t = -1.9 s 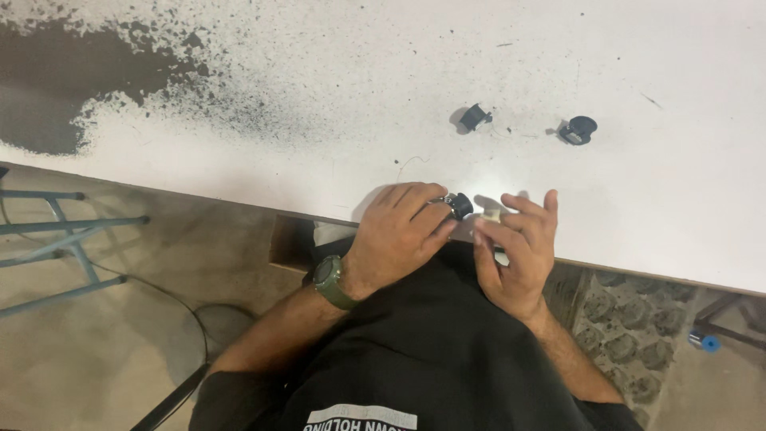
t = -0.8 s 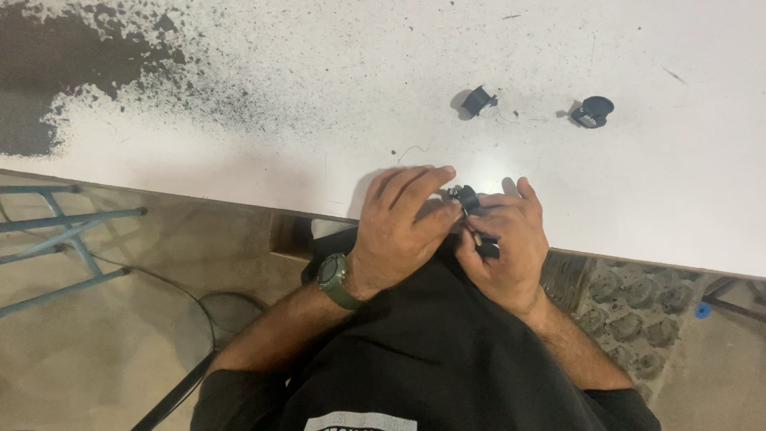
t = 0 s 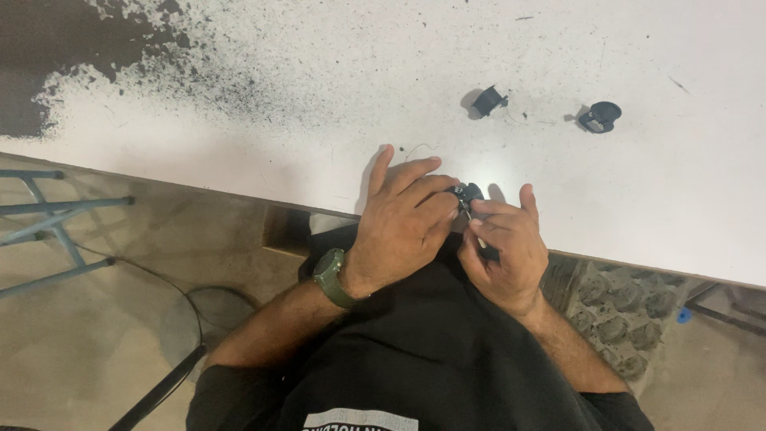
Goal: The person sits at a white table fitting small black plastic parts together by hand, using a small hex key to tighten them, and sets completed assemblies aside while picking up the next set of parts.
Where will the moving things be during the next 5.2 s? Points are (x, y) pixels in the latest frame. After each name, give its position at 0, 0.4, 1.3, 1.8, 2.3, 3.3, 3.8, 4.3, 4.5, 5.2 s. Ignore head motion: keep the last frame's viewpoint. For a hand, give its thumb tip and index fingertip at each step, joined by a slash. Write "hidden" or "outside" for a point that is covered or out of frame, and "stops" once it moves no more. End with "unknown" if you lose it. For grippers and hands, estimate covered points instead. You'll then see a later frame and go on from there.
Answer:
small black plastic bobbin: (469, 195) (468, 195) (464, 200) (464, 201) (461, 204) (461, 209) stops
small blade tool with cream handle: (478, 233) (475, 231) (483, 180) (482, 182) (483, 184) (478, 191) (507, 205) (476, 247) stops
left hand: (448, 213)/(451, 207) (447, 213)/(450, 207) (441, 204)/(440, 197) (445, 215)/(443, 205) (437, 196)/(439, 183) (438, 211)/(433, 204) (439, 213)/(441, 197) (444, 218)/(442, 210) stops
right hand: (470, 227)/(477, 228) (468, 225)/(473, 226) (458, 213)/(473, 191) (457, 213)/(472, 193) (457, 220)/(472, 198) (454, 225)/(469, 202) (490, 222)/(499, 215) (467, 237)/(474, 231) stops

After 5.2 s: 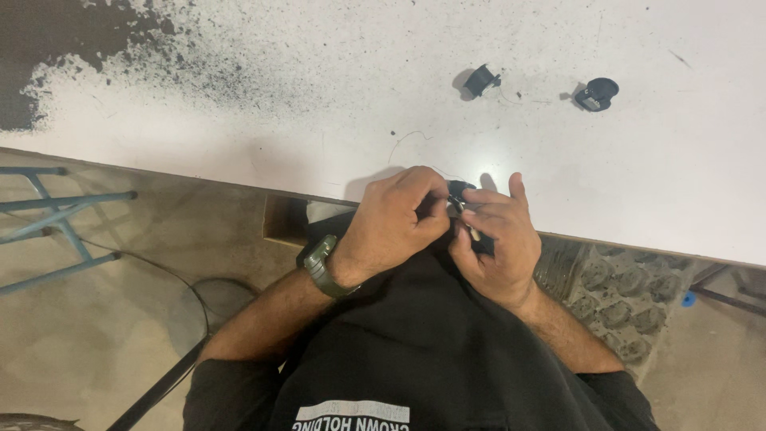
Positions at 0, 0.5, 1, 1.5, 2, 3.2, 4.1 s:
small black plastic bobbin: (460, 194) (462, 195) (580, 109) stops
small black plastic bobbin: (481, 80) (481, 80) (478, 77) (446, 163) (459, 175) (456, 180) (455, 181)
small blade tool with cream handle: (473, 230) (475, 230) (582, 146) (514, 147) (486, 160) (474, 209) (476, 159)
left hand: (442, 203)/(439, 193) (445, 202)/(442, 192) (475, 95)/(480, 55) (436, 178)/(444, 148) (435, 199)/(445, 179) (437, 187)/(435, 185) (434, 194)/(440, 190)
right hand: (463, 222)/(469, 216) (465, 220)/(468, 217) (574, 172)/(572, 162) (483, 193)/(497, 161) (457, 196)/(477, 172) (468, 209)/(478, 206) (447, 206)/(459, 168)

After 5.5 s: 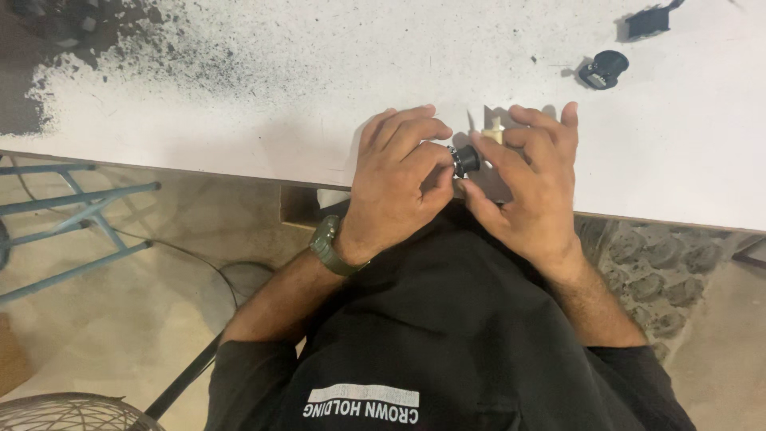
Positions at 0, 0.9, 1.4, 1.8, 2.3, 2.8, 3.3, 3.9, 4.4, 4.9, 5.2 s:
small black plastic bobbin: (464, 159) (472, 163) (472, 162) (470, 160) (461, 155) (462, 169) (462, 171) (470, 165) (476, 169) (520, 115) (520, 115)
small blade tool with cream handle: (493, 131) (485, 209) (483, 208) (478, 204) (491, 131) (488, 142) (483, 144) (515, 168) (488, 207) (564, 132) (616, 10)
left hand: (445, 171)/(443, 166) (452, 178)/(450, 176) (453, 176)/(450, 174) (447, 174)/(446, 168) (445, 168)/(448, 139) (443, 175)/(442, 166) (450, 172)/(448, 163) (450, 176)/(437, 172) (459, 184)/(448, 177) (445, 169)/(447, 161) (390, 163)/(392, 160)
right hand: (474, 183)/(483, 149) (475, 202)/(484, 200) (474, 195)/(482, 195) (472, 193)/(471, 194) (463, 179)/(477, 145) (459, 184)/(474, 159) (457, 186)/(472, 160) (485, 186)/(497, 176) (474, 198)/(484, 192) (560, 137)/(589, 115) (604, 25)/(619, 16)

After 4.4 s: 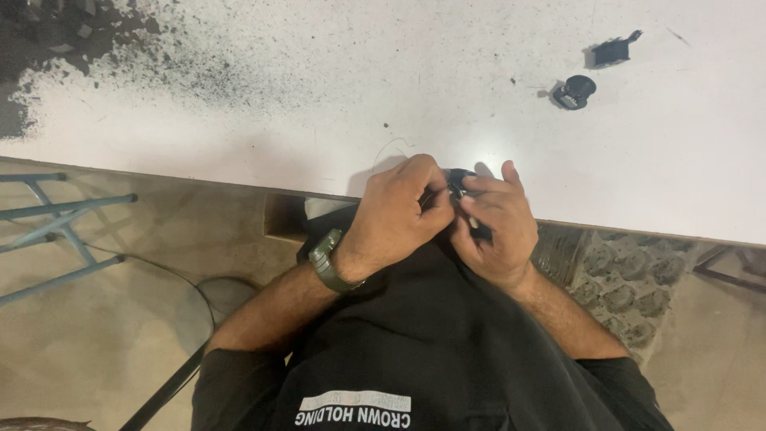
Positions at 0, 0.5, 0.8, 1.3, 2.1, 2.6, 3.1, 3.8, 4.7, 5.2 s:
small black plastic bobbin: (460, 182) (500, 132) (500, 132) hidden hidden hidden hidden hidden hidden hidden
small blade tool with cream handle: (472, 218) (540, 149) (583, 42) (529, 138) outside outside (659, 103) (525, 143) (479, 198) (473, 207)
round black stator core: (60, 18) (60, 18) (60, 18) (60, 18) (60, 18) (60, 18) (60, 18) (314, 59) (439, 178) (438, 183)
left hand: (444, 195)/(434, 189) (432, 181)/(434, 173) (379, 175)/(381, 172) (353, 185)/(357, 180) (291, 175)/(292, 167) (266, 213)/(251, 202) (195, 189)/(200, 190) (349, 102)/outside (444, 187)/(444, 162) (442, 188)/(443, 172)
right hand: (458, 210)/(468, 203) (537, 154)/(562, 133) (573, 54)/(585, 47) (530, 142)/(550, 152) outside outside (589, 144)/(597, 134) (522, 153)/(528, 153) (469, 198)/(489, 187) (464, 203)/(477, 199)

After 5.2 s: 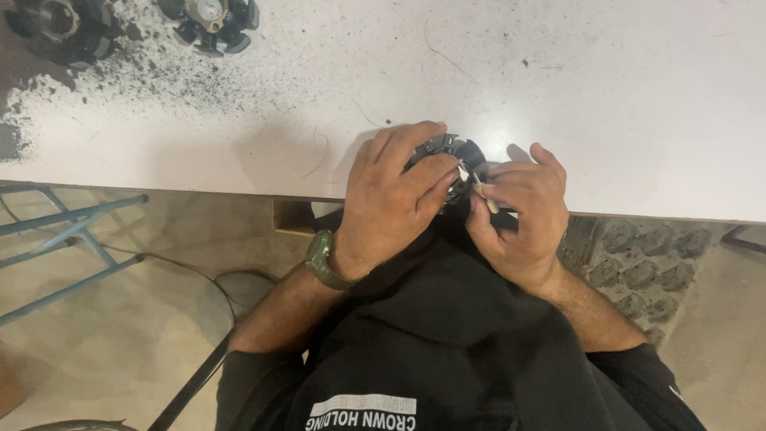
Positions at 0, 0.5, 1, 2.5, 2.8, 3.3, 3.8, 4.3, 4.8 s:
small blade tool with cream handle: (486, 195) (486, 192) (490, 189) (486, 191) (480, 190) (481, 183) (511, 114) (506, 119) (517, 115)
round black stator core: (448, 171) (452, 170) (453, 163) (448, 163) (448, 163) (449, 157) (465, 96) (464, 98) (463, 104)
left hand: (453, 177)/(453, 161) (457, 184)/(454, 173) (447, 172)/(442, 166) (447, 172)/(439, 164) (441, 171)/(436, 163) (447, 164)/(437, 161) (463, 248)/(465, 232) (473, 243)/(470, 235) (465, 137)/(464, 101)
right hand: (476, 191)/(490, 187) (475, 184)/(485, 177) (477, 185)/(493, 177) (474, 185)/(488, 179) (470, 187)/(483, 181) (473, 174)/(481, 170) (501, 120)/(516, 116) (500, 125)/(515, 119) (507, 117)/(529, 109)

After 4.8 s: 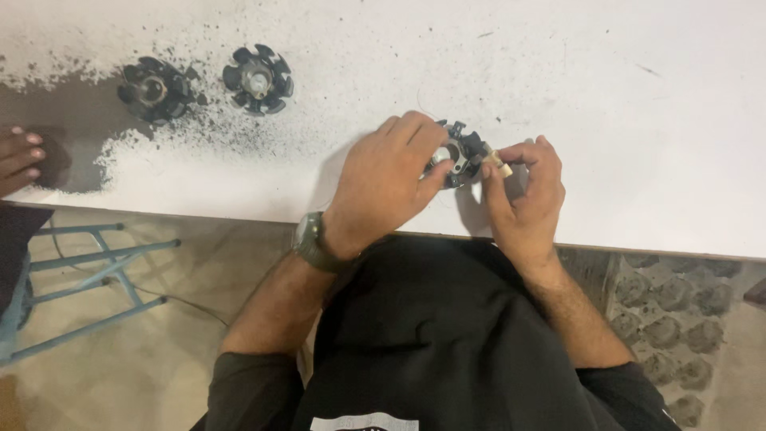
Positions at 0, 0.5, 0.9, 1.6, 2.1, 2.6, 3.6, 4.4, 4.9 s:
small blade tool with cream handle: (498, 163) (493, 163) (488, 173) (492, 187) (484, 199) (481, 201) (508, 173) (574, 144) (574, 156)
round black stator core: (452, 154) (457, 181) (455, 187) (461, 192) (460, 193) (460, 191) (495, 159) (616, 127) (618, 130)
round black stator core: (257, 79) (257, 79) (257, 79) (257, 79) (257, 79) (257, 79) (257, 79) (441, 181) (440, 188)
left hand: (451, 178)/(448, 150) (454, 175)/(451, 160) (448, 183)/(446, 163) (451, 184)/(451, 172) (447, 184)/(444, 176) (442, 189)/(438, 181) (335, 116)/(329, 111) (448, 221)/(447, 127) (466, 226)/(440, 130)
right hand: (490, 165)/(507, 158) (486, 166)/(501, 160) (481, 178)/(494, 169) (480, 186)/(490, 175) (473, 197)/(480, 185) (471, 196)/(477, 187) (489, 179)/(500, 171) (568, 152)/(585, 139) (571, 162)/(591, 152)

